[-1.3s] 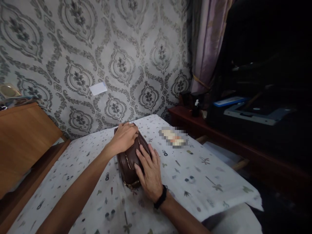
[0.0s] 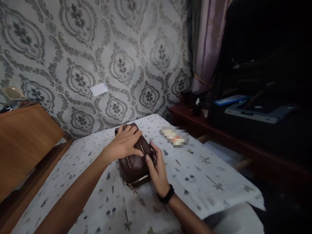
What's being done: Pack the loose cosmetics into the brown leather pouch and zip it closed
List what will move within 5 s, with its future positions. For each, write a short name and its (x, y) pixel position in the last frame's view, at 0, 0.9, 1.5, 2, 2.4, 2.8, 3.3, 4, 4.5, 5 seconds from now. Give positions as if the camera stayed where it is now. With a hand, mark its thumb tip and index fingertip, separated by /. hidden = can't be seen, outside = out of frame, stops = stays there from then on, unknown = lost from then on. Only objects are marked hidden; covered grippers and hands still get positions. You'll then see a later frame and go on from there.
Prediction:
left hand: (143, 152)/(139, 139) (141, 153)/(141, 136) (117, 137)/(117, 137) (124, 151)/(121, 138) (124, 153)/(121, 138) (123, 134)/(121, 135) (123, 137)/(120, 139) (128, 139)/(127, 135) (139, 132)/(138, 135) (139, 133)/(135, 135)
right hand: (146, 155)/(148, 143) (145, 153)/(146, 142) (142, 163)/(132, 153) (134, 163)/(131, 155) (133, 163)/(131, 154) (133, 163)/(131, 155) (133, 163)/(131, 155) (134, 164)/(131, 156) (135, 166)/(131, 159) (134, 165)/(132, 159)

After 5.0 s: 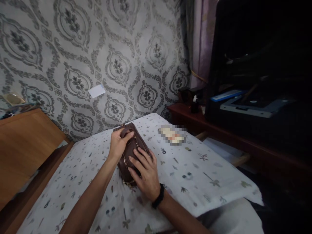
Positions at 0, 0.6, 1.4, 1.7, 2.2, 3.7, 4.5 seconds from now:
left hand: (134, 132)/(131, 135) (138, 138)/(132, 144) (136, 155)/(136, 142) (136, 155)/(137, 141) (136, 155)/(136, 141) (118, 150)/(120, 141) (117, 143)/(119, 145)
right hand: (131, 165)/(128, 159) (130, 165)/(128, 159) (146, 151)/(145, 146) (147, 150)/(143, 145) (143, 152)/(144, 144) (129, 158)/(132, 144) (129, 158)/(131, 144)

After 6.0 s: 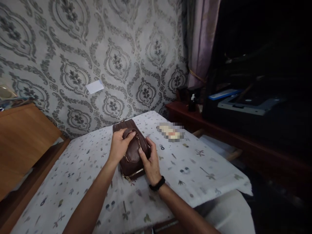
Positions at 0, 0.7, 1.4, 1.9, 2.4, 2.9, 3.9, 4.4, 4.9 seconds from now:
left hand: (135, 132)/(134, 136) (137, 136)/(135, 139) (137, 141)/(136, 144) (139, 142)/(139, 140) (137, 152)/(140, 142) (138, 155)/(140, 140) (133, 158)/(128, 143) (125, 158)/(118, 143) (122, 158)/(115, 143)
right hand: (141, 148)/(146, 138) (140, 149)/(145, 139) (140, 149)/(145, 139) (140, 149)/(144, 139) (143, 147)/(144, 139) (144, 148)/(145, 139) (143, 159)/(142, 155) (128, 155)/(143, 137) (127, 152)/(139, 137)

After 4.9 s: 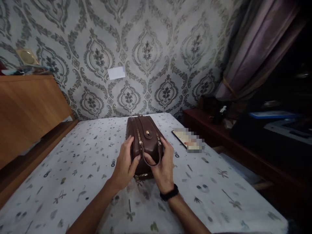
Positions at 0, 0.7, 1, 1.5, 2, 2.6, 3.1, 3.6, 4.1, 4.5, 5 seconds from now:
left hand: (137, 155)/(134, 137) (137, 150)/(134, 138) (139, 152)/(134, 138) (135, 153)/(134, 149) (151, 153)/(155, 137) (158, 137)/(156, 140) (160, 140)/(157, 144) (163, 142)/(159, 146) (161, 146)/(160, 145) (155, 152)/(153, 139) (152, 152)/(154, 139)
right hand: (145, 151)/(160, 137) (146, 151)/(160, 137) (147, 151)/(160, 137) (144, 148)/(156, 136) (161, 153)/(167, 141) (160, 152)/(166, 142) (157, 153)/(163, 143) (155, 153)/(162, 142) (158, 153)/(162, 142) (162, 151)/(161, 142) (156, 154)/(162, 142)

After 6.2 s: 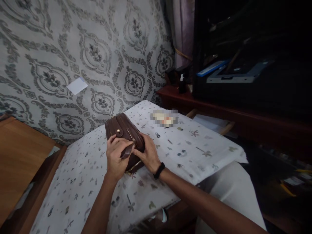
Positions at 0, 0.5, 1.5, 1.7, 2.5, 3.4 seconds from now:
left hand: (132, 144)/(134, 145) (133, 150)/(137, 150) (112, 147)/(114, 143) (110, 144)/(113, 146) (118, 161)/(123, 157) (125, 167)/(132, 161)
right hand: (130, 146)/(137, 133) (131, 147)/(137, 133) (125, 150)/(139, 132) (126, 150)/(138, 132) (129, 147)/(137, 133) (141, 160)/(131, 161)

